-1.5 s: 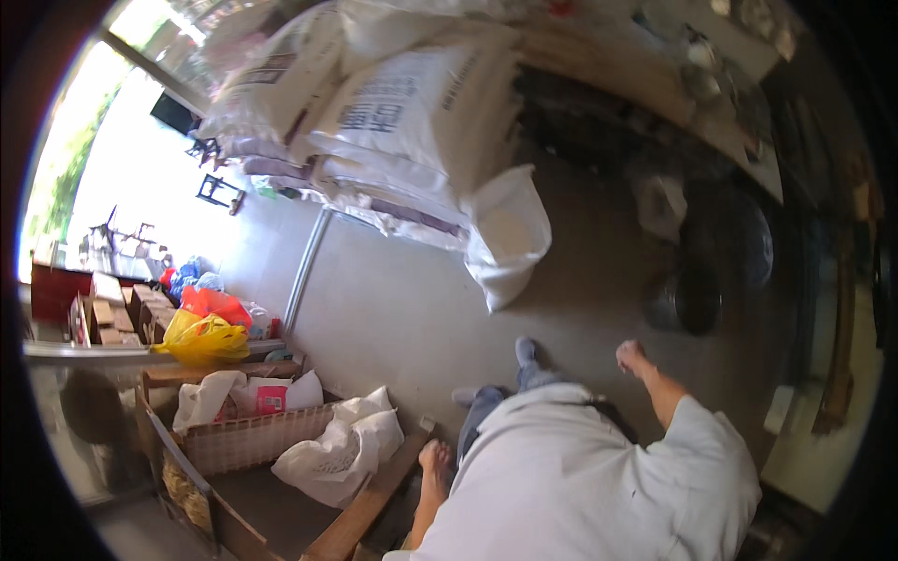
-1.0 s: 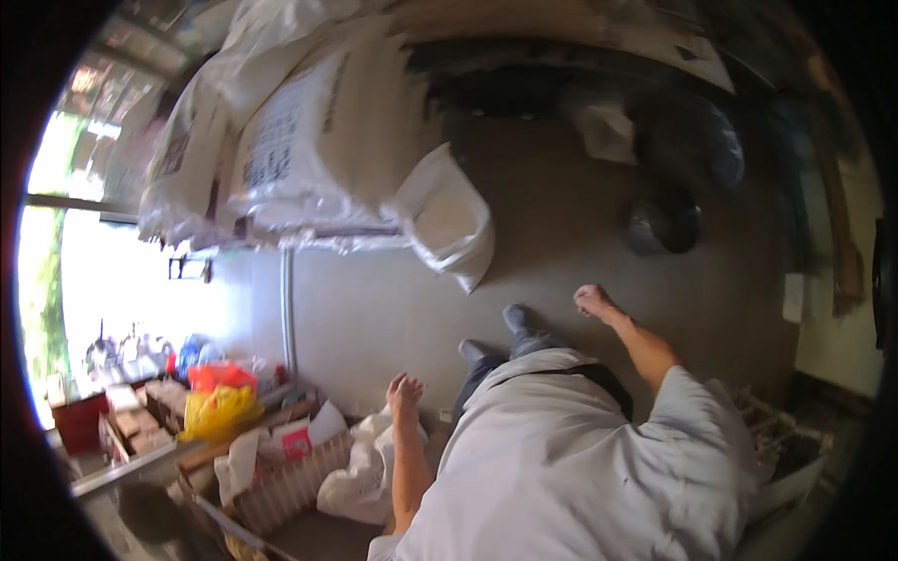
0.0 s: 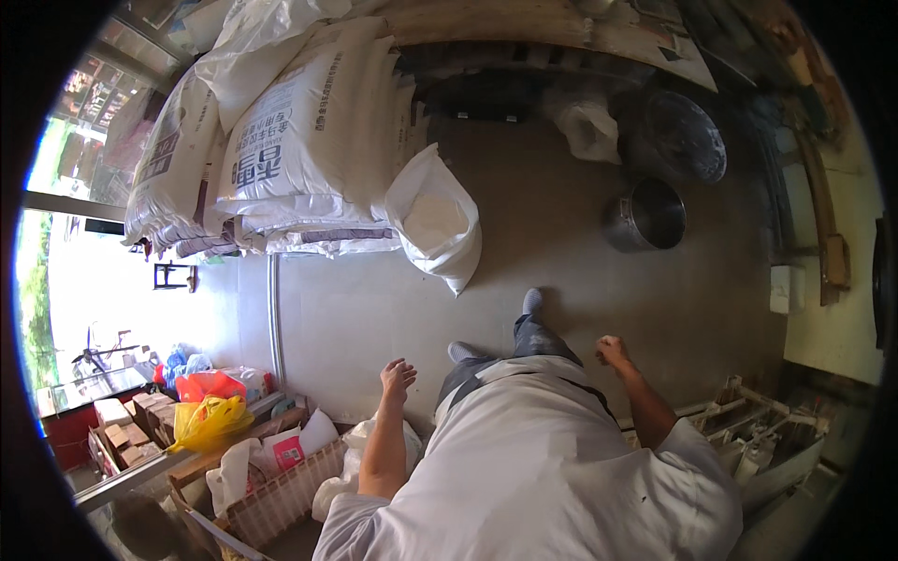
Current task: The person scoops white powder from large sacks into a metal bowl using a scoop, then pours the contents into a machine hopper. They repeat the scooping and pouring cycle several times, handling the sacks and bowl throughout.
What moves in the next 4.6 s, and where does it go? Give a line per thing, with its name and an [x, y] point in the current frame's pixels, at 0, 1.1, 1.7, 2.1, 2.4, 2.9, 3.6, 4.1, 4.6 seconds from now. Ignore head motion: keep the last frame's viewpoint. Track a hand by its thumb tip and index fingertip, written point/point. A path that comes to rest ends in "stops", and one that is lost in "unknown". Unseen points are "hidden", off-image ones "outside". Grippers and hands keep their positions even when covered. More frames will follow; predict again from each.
long-handled metal scoop: outside outside [588, 1] [497, 30] [431, 152] [427, 231] [453, 216] [471, 203] [482, 207]
open white flour sack: [435, 220] [435, 220] [435, 220] [435, 220] [433, 235] [439, 217] [442, 228] [454, 230] [459, 227]
left hand: [401, 363]/[402, 359] [425, 342]/[437, 348] [441, 315]/[438, 337] [431, 273]/[412, 300] [425, 267]/[426, 274] [421, 264]/[422, 267] [431, 255]/[428, 257] [459, 250]/[438, 271] [482, 255]/[477, 257]
right hand: [598, 344]/[595, 347] [587, 114]/[591, 121] [599, 35]/[596, 42] [540, 66]/[543, 76] [490, 165]/[497, 168] [444, 205]/[434, 203] [480, 208]/[477, 207] [481, 221]/[476, 216] [473, 227]/[465, 225]

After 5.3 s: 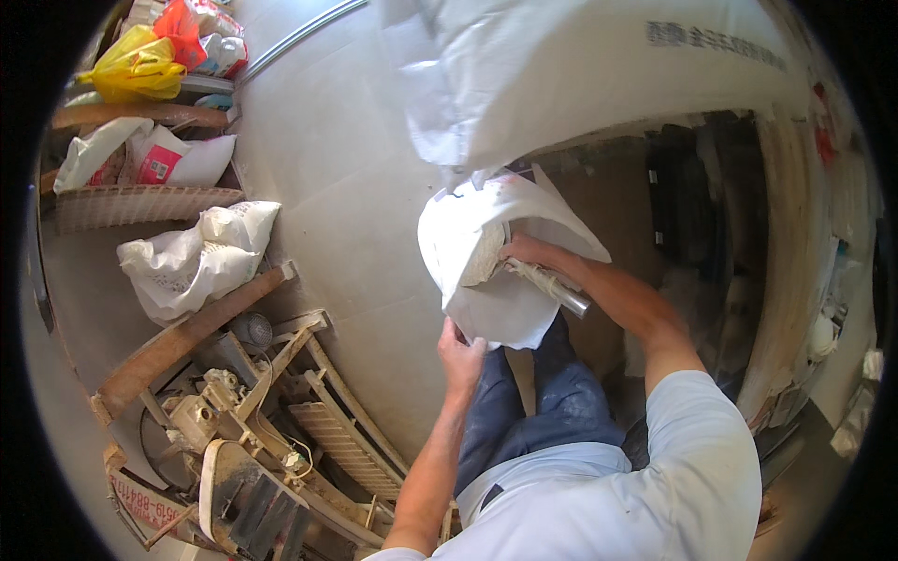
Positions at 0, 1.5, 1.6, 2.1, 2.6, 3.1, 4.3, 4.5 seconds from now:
long-handled metal scoop: [505, 261] [542, 290] [579, 301] [655, 398] [655, 415] [659, 412] [505, 248] [508, 277]
open white flour sack: [502, 257] [453, 173] [453, 173] [453, 173] [453, 173] [453, 173] [520, 233] [525, 256]
left hand: [477, 339]/[471, 314] [432, 310]/[407, 281] [411, 298]/[395, 280] [432, 319]/[414, 295] [437, 340]/[426, 314] [421, 358]/[407, 330] [450, 231]/[453, 227] [466, 281]/[467, 270]
right hand: [500, 255]/[496, 256] [550, 350]/[548, 347] [575, 360]/[570, 356] [632, 431]/[628, 430] [643, 419]/[641, 418] [647, 420]/[642, 421] [537, 264]/[535, 261] [525, 263]/[528, 245]

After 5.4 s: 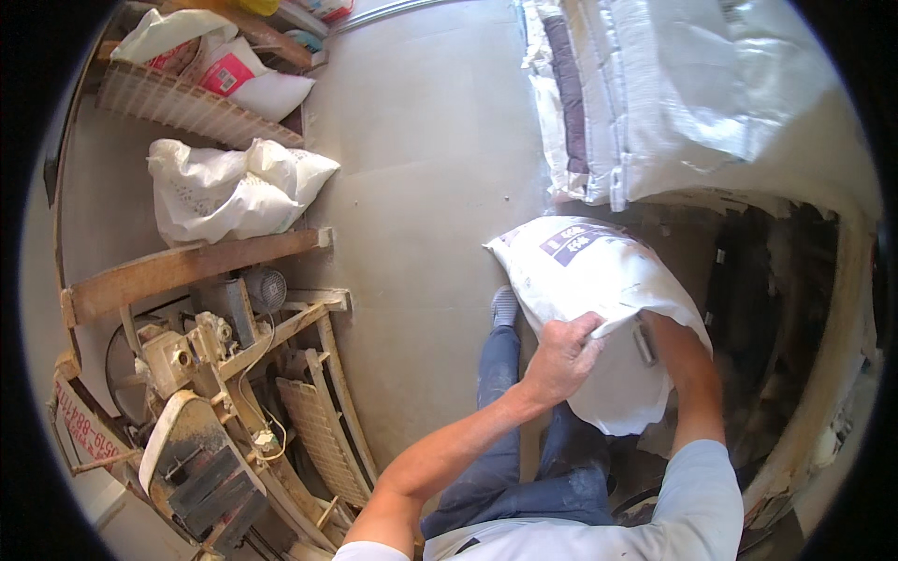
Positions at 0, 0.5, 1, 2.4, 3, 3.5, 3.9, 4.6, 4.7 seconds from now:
long-handled metal scoop: [641, 341] [607, 341] [572, 306] [624, 376] [661, 455] [651, 515] [632, 507] [622, 529] [622, 533]
open white flour sack: [600, 309] [601, 309] [597, 319] [572, 267] stops
left hand: [600, 337]/[604, 328] [592, 322]/[593, 314] [547, 360]/[530, 329] [516, 367]/[508, 325] [425, 366]/[416, 332] [409, 393]/[413, 359] [387, 405]/[391, 370] [382, 366]/[372, 332] [384, 348]/[375, 313]
right hand: [627, 329]/[623, 323] [595, 320]/[590, 317] [600, 332]/[596, 332] [615, 434]/[611, 451] [628, 493]/[615, 504] [620, 536]/[612, 538] [618, 513]/[613, 511] [605, 536]/[600, 533] [599, 543]/[593, 539]

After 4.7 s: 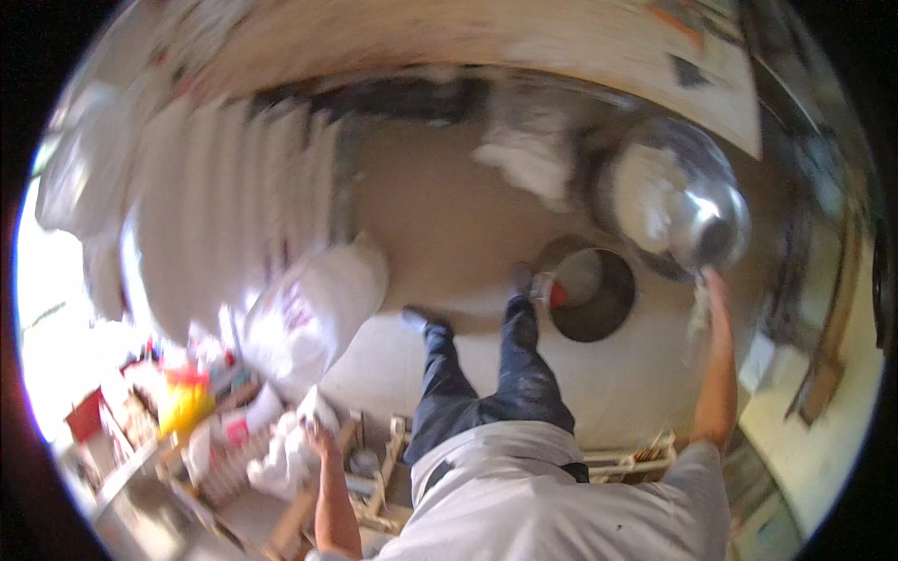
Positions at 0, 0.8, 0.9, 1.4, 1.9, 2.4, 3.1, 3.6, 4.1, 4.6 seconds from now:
long-handled metal scoop: [706, 229] [345, 290] [355, 274] [354, 291] [352, 309] [351, 327] [330, 318] [337, 324] [340, 324] [419, 265]
open white flour sack: [312, 311] [338, 303] [337, 306] [326, 316] [331, 313] [331, 312] [346, 307] [328, 303] stops
left hand: [317, 416]/[307, 410] [320, 363]/[323, 364] [320, 366]/[324, 369] [335, 380]/[335, 379] [340, 376]/[345, 375] [314, 376]/[322, 374] [348, 383]/[327, 378] [350, 384]/[322, 379] [338, 388]/[316, 381] [367, 410]/[353, 401]
right hand: [704, 268]/[699, 272] [360, 289]/[363, 278] [366, 281]/[370, 271] [397, 295]/[404, 292] [391, 294]/[397, 291] [363, 309]/[370, 306] [359, 316]/[367, 317] [376, 332]/[382, 337] [385, 342]/[392, 351] [472, 314]/[482, 323]

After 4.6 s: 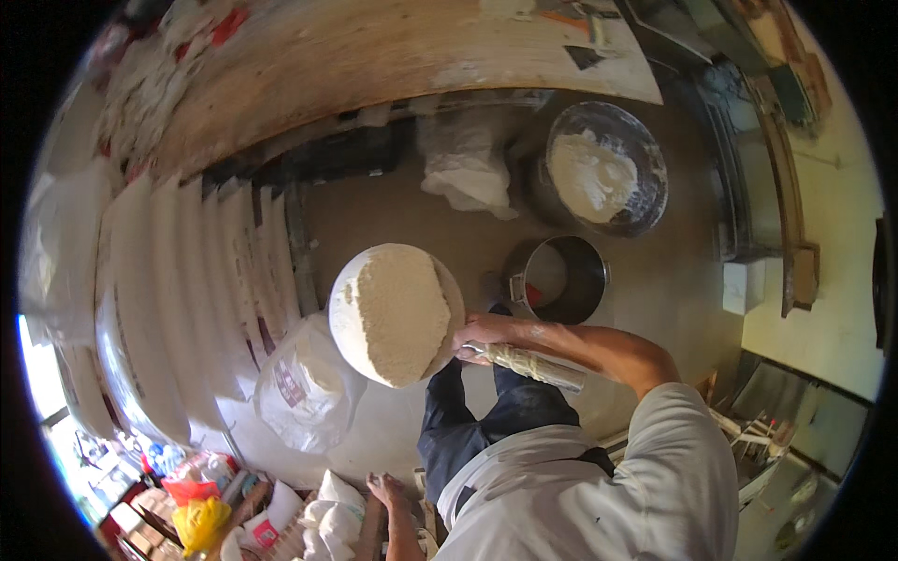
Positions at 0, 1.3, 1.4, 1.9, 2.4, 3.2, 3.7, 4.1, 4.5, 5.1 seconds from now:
long-handled metal scoop: [398, 316] [639, 184] [651, 177] [579, 220] [336, 374] [359, 354] [374, 343] [334, 372] [331, 378] [329, 380]
open white flour sack: [309, 384] [309, 384] [309, 384] [309, 384] [336, 377] [330, 373] [342, 367] [351, 361] [355, 358] [315, 347]
left hand: [384, 475]/[368, 472] [400, 471]/[384, 463] [400, 471]/[386, 466] [353, 477]/[350, 475] [337, 427]/[343, 433] [337, 424]/[332, 429] [338, 432]/[341, 434] [349, 436]/[335, 438] [360, 434]/[335, 439] [347, 441]/[321, 439]
right hand: [458, 345]/[469, 349] [634, 204]/[637, 208] [644, 205]/[647, 208] [600, 262]/[605, 271] [355, 363]/[355, 351] [363, 330]/[357, 321] [364, 355]/[366, 348] [351, 363]/[354, 362] [365, 376]/[370, 376] [374, 388]/[384, 392]

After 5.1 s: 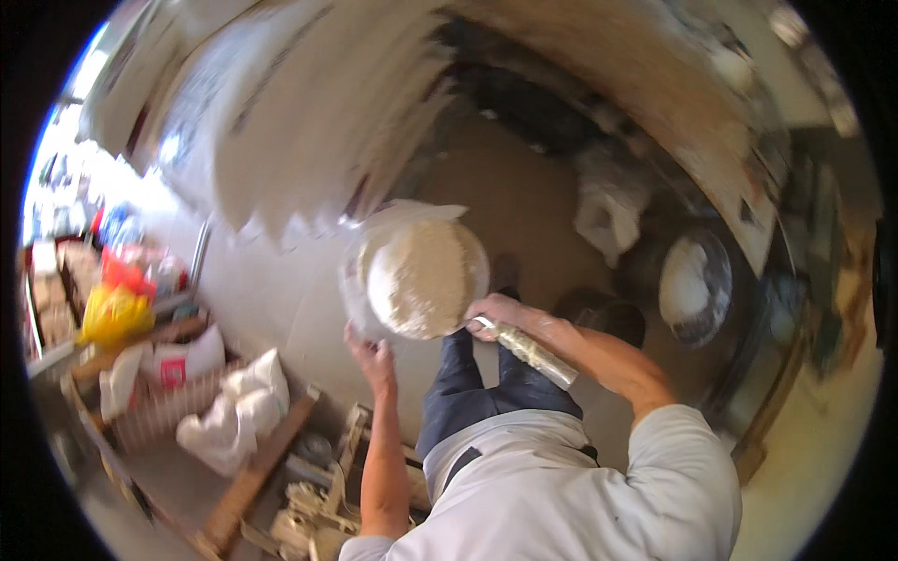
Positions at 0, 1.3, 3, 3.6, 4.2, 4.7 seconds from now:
long-handled metal scoop: [427, 279] [651, 283] [652, 304] [705, 351] [755, 158] [762, 137]
large metal bowl: [695, 286] [695, 286] [632, 263] [671, 274] [698, 113] [704, 92]
left hand: [383, 344]/[352, 326] [467, 168]/[474, 154] [571, 232]/[563, 237] [632, 214]/[627, 227] [632, 42]/[636, 49] [650, 9]/[653, 15]
right hand: [466, 314]/[476, 324] [643, 300]/[639, 303] [663, 322]/[662, 332] [702, 367]/[703, 380] [755, 184]/[758, 187] [757, 158]/[757, 165]

